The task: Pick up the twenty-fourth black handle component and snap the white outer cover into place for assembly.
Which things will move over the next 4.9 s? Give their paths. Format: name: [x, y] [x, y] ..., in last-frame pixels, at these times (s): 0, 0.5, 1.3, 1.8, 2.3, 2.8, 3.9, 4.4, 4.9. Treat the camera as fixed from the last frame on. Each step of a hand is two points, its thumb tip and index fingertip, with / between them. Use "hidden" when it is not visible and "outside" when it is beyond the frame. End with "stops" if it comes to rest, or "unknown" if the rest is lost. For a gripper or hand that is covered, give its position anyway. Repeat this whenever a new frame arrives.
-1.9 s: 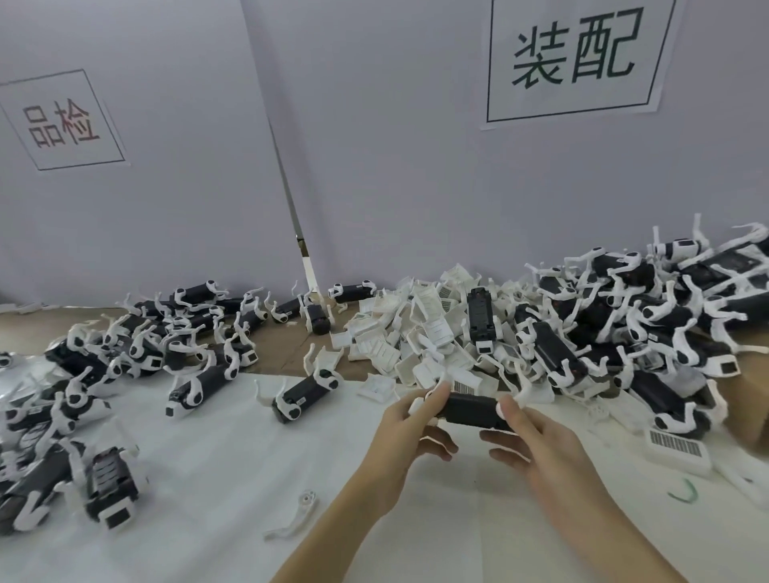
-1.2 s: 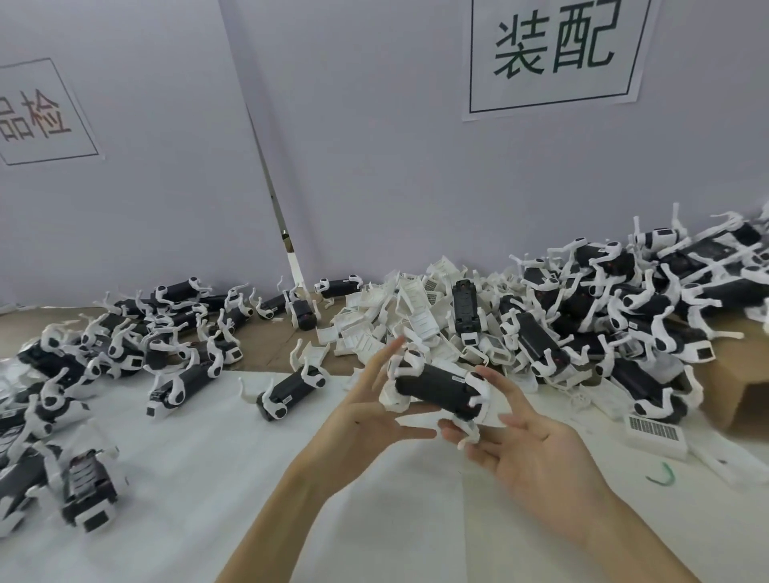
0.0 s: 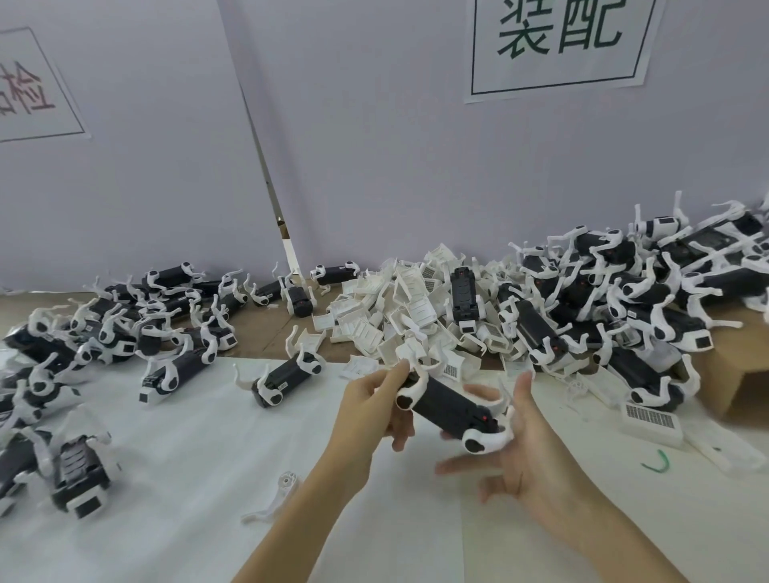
black handle component with white legs: [448, 408] [454, 414] [471, 391] [460, 399] [496, 390] [473, 403] [449, 381] [402, 406] [411, 378]
left hand: [408, 358]/[420, 393] [428, 367]/[430, 372] [492, 408]/[459, 354] [472, 379]/[451, 338] [495, 435]/[483, 345] [487, 386]/[465, 379] [396, 348]/[423, 362] [331, 343]/[385, 374] [392, 352]/[378, 365]
right hand: [514, 372]/[452, 394] [493, 403]/[451, 414] [495, 413]/[486, 426] unknown

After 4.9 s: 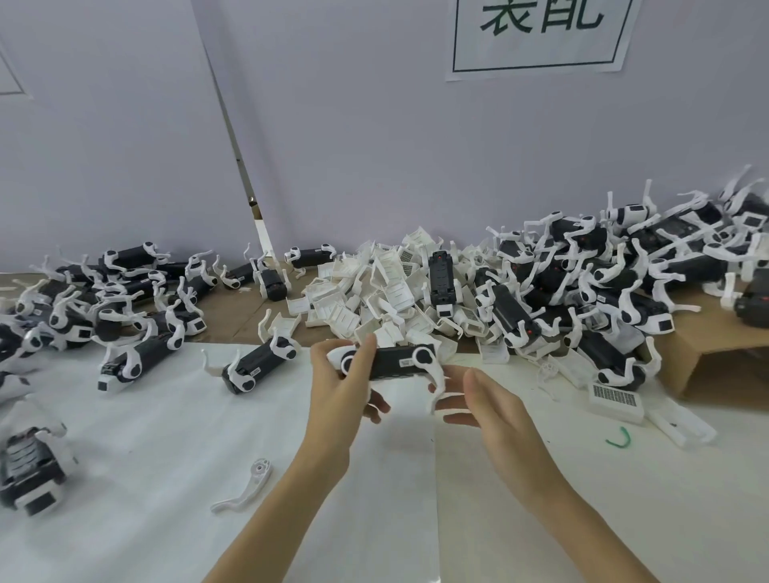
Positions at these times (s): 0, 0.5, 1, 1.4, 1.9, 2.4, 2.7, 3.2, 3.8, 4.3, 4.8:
black handle component with white legs: [388, 362] [363, 359] [366, 362] [382, 373] [407, 381] [423, 419] [427, 433] [432, 397] [436, 393] [449, 390] [445, 388]
white cover with grille: hidden [427, 345] [452, 349] [475, 385] [483, 359] [434, 402] [440, 415] [451, 409] [446, 397] [453, 372] [447, 376]
left hand: [369, 337]/[355, 349] [343, 343]/[355, 351] [347, 345]/[354, 354] [364, 353]/[366, 365] [388, 336]/[380, 356] [414, 359]/[408, 372] [414, 364]/[415, 377] [446, 392]/[437, 362] [440, 376]/[431, 339] [448, 398]/[441, 361] [440, 398]/[434, 364]
right hand: [465, 372]/[434, 371] [426, 354]/[442, 336] [453, 365]/[458, 367] [489, 378]/[466, 364] [492, 354]/[468, 379] [433, 399]/[420, 383] [425, 422]/[430, 412] [418, 429]/[445, 389] [460, 379]/[454, 390] [481, 360]/[458, 360] [449, 402]/[452, 370]

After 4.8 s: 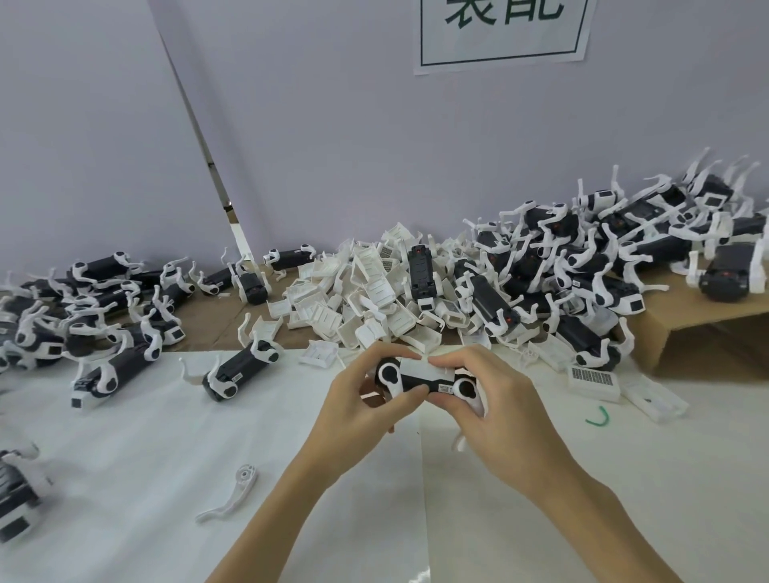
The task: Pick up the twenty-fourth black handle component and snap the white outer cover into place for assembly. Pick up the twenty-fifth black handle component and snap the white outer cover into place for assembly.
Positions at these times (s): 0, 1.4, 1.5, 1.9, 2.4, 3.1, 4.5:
black handle component with white legs: [427, 380] [429, 390] [422, 391] [422, 384] [413, 366] [402, 386] [641, 227]
white cover with grille: [428, 368] [436, 390] [427, 393] [426, 389] [422, 354] hidden hidden
black handle component with white legs: [239, 368] [239, 368] [239, 368] [239, 368] [239, 368] [239, 368] [317, 346]
left hand: [421, 390]/[415, 357] [418, 371]/[394, 332] [417, 372]/[405, 343] [419, 369]/[411, 339] [432, 375]/[400, 337] [361, 323]/[393, 351] [287, 322]/[295, 325]
right hand: [430, 393]/[432, 362] [430, 416]/[441, 375] [420, 417]/[435, 373] [429, 389]/[431, 373] [425, 392]/[424, 344] [425, 376]/[407, 365] [433, 374]/[421, 366]

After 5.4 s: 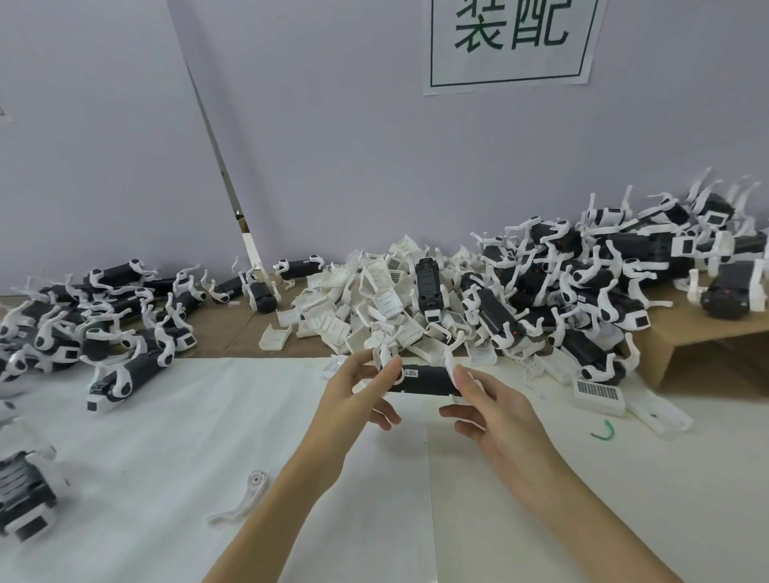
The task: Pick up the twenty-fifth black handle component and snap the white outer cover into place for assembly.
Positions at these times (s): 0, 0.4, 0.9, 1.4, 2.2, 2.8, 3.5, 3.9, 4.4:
black handle component with white legs: [423, 380] [414, 372] [426, 393] [424, 394] [431, 368] [469, 382] [421, 396] [419, 376] [413, 380]
left hand: [399, 357]/[384, 351] [367, 404]/[387, 345] [397, 357]/[422, 391] [380, 361]/[396, 367] [424, 406]/[406, 337] [469, 422]/[441, 376] [400, 356]/[406, 389] [415, 396]/[407, 349] [407, 409]/[392, 335]
right hand: [457, 370]/[443, 368] [458, 395]/[449, 350] [442, 382]/[443, 366] [438, 375]/[440, 359] [438, 396]/[460, 321] [444, 376]/[430, 383] [443, 376]/[437, 403] [454, 403]/[457, 333] [436, 412]/[433, 341]

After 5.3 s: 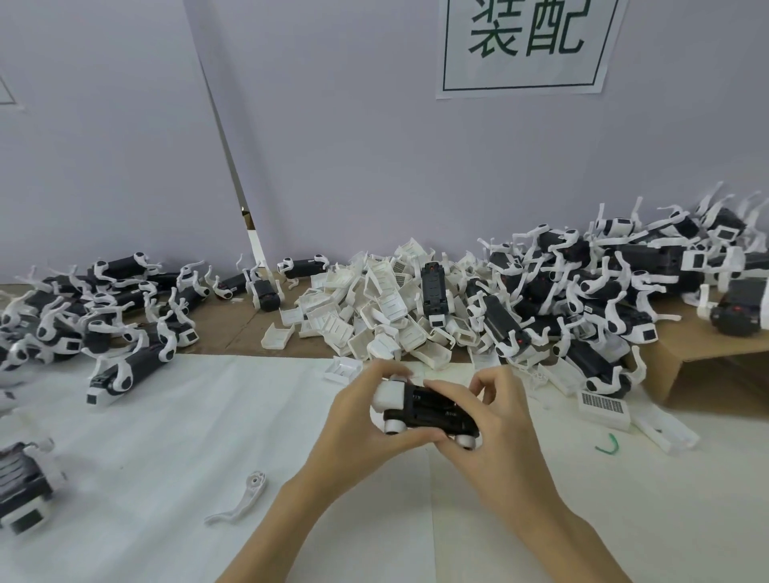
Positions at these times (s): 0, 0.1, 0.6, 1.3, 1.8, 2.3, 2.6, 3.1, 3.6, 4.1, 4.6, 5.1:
black handle component with white legs: [427, 409] [417, 403] [373, 378] [409, 394] [421, 404] [424, 411] [431, 404] [430, 395] [446, 399] [430, 394] [434, 403] [425, 399]
white cover with grille: [484, 358] [484, 358] [478, 366] [470, 377] [449, 407] [433, 409] [435, 403] [436, 399] [450, 391] [432, 380] [445, 392] [440, 401]
left hand: [444, 431]/[415, 369] [427, 412]/[399, 376] [370, 361]/[347, 370] [418, 390]/[391, 376] [438, 429]/[408, 375] [440, 431]/[416, 378] [425, 401]/[417, 361] [420, 392]/[416, 358] [443, 414]/[429, 349] [428, 404]/[423, 367] [440, 411]/[435, 372] [425, 373]/[416, 364]
right hand: [430, 435]/[430, 385] [413, 426]/[429, 379] [477, 375]/[469, 365] [488, 376]/[480, 364] [460, 384]/[454, 385] [435, 402]/[431, 399] [426, 409]/[436, 392] [439, 402]/[443, 381] [468, 367]/[458, 382] [436, 415]/[435, 379] [436, 426]/[430, 376] [438, 431]/[429, 378]

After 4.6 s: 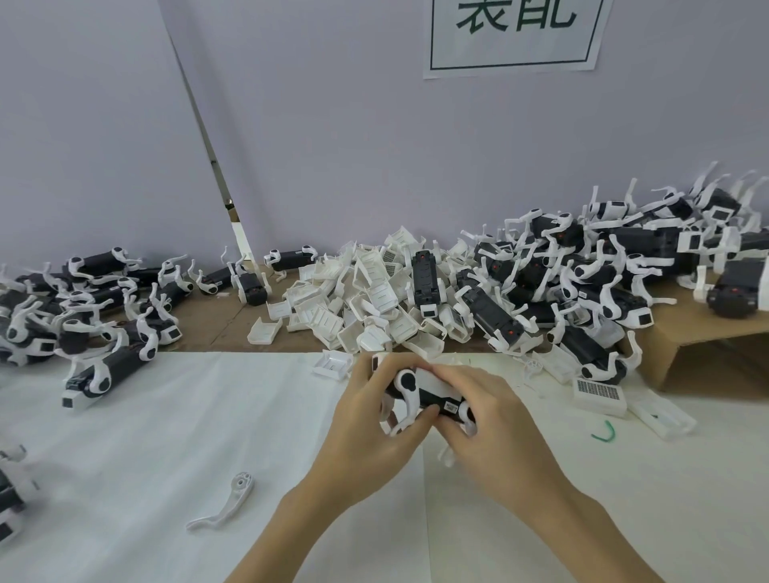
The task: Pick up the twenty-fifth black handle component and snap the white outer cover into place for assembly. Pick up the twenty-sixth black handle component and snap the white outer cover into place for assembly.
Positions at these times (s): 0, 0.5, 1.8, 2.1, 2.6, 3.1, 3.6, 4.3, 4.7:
black handle component with white legs: [427, 397] [417, 393] [413, 389] [565, 207] hidden hidden hidden hidden hidden
white cover with grille: [437, 385] [432, 395] [423, 379] hidden hidden hidden hidden hidden hidden
black handle component with white legs: [251, 287] [251, 287] [251, 287] [251, 287] [251, 287] [255, 283] [377, 331] [435, 404] [441, 396]
left hand: [433, 404]/[427, 365] [416, 366]/[406, 356] [410, 361]/[398, 368] [346, 337]/[382, 362] [293, 306]/[288, 301] [267, 287]/[255, 304] [372, 334]/[350, 329] [418, 388]/[384, 345] [421, 400]/[412, 369]
right hand: [428, 419]/[421, 368] [431, 424]/[421, 371] [427, 405]/[418, 374] [623, 236]/[551, 254] [402, 322]/[381, 342] [414, 327]/[393, 342] [478, 361]/[450, 361] [467, 412]/[447, 408] [469, 414]/[458, 375]

